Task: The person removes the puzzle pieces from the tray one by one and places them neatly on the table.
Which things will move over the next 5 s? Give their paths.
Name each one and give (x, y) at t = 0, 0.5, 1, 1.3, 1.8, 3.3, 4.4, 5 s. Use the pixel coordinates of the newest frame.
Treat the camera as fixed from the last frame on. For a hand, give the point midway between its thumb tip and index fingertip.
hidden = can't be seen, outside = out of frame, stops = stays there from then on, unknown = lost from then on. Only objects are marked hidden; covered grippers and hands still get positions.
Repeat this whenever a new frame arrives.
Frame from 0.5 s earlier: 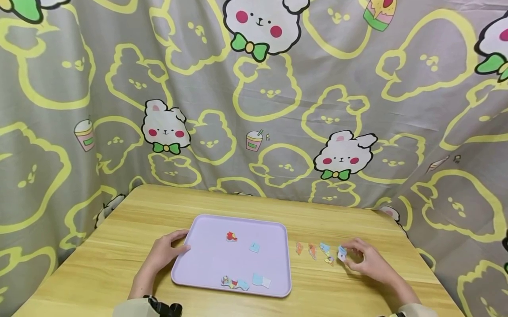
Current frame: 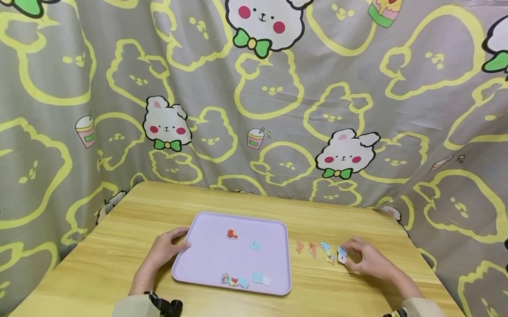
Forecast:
plain blue and white puzzle piece: (261, 278) (261, 278) (261, 278) (261, 278) (261, 278) (261, 278) (259, 277) (257, 264)
right hand: (344, 259) (344, 259) (344, 258) (343, 258) (326, 261) (260, 282) (258, 283) (256, 270)

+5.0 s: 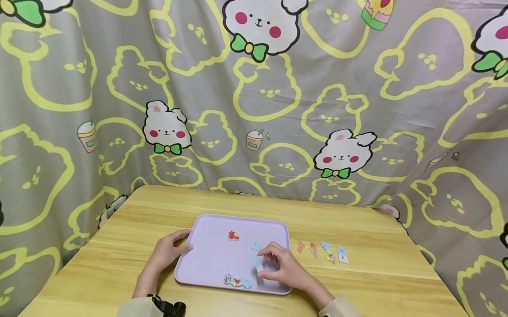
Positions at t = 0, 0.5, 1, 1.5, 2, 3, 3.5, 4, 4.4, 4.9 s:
plain blue and white puzzle piece: (259, 264) (263, 261) (272, 261) (282, 262) (288, 263) (301, 264) (302, 266) stops
right hand: (258, 269) (263, 266) (272, 266) (281, 266) (289, 267) (300, 268) (302, 272) (303, 272) (302, 269) (293, 261)

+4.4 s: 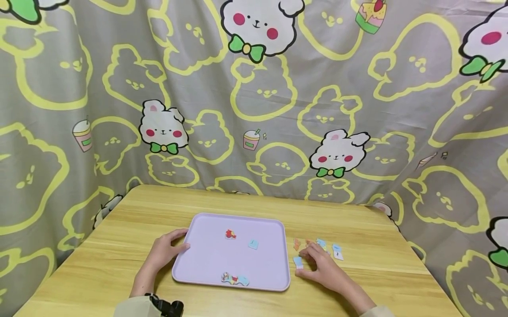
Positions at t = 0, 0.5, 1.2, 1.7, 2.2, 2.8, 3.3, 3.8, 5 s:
right hand: (298, 266) (290, 259) (268, 248) (258, 246) (252, 248) (251, 251) (252, 251) (250, 251) (256, 248)

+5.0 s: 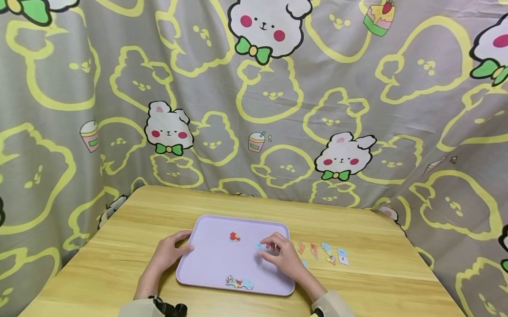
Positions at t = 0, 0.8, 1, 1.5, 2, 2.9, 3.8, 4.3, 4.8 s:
small light blue puzzle piece: (260, 247) (274, 250) (279, 251) (292, 257) (304, 263) (318, 268) stops
right hand: (260, 251) (273, 254) (278, 255) (292, 261) (306, 267) (320, 274) (319, 273) (301, 272) (270, 272)

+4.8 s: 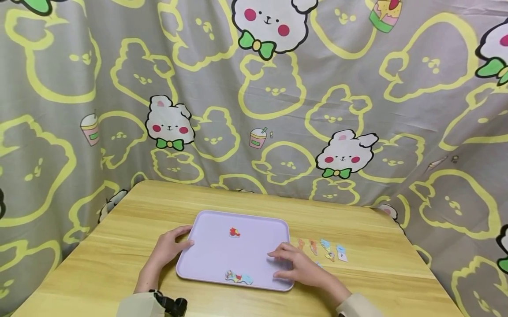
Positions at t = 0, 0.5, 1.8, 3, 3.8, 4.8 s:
long multicolored puzzle piece: (239, 277) (239, 277) (234, 268) (249, 253) (273, 253) (316, 262)
right hand: (271, 268) (248, 276) (237, 276) (251, 263) (274, 265) (317, 275)

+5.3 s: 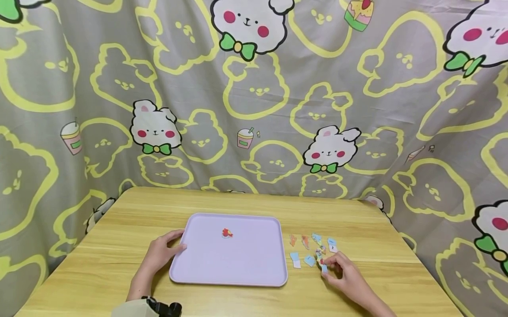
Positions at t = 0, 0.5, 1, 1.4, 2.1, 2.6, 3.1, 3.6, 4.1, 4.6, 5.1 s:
right hand: (324, 273) (326, 275) (326, 276) (326, 276) (304, 263) (276, 254) (252, 248) (237, 239) (226, 237) (225, 241) (223, 243)

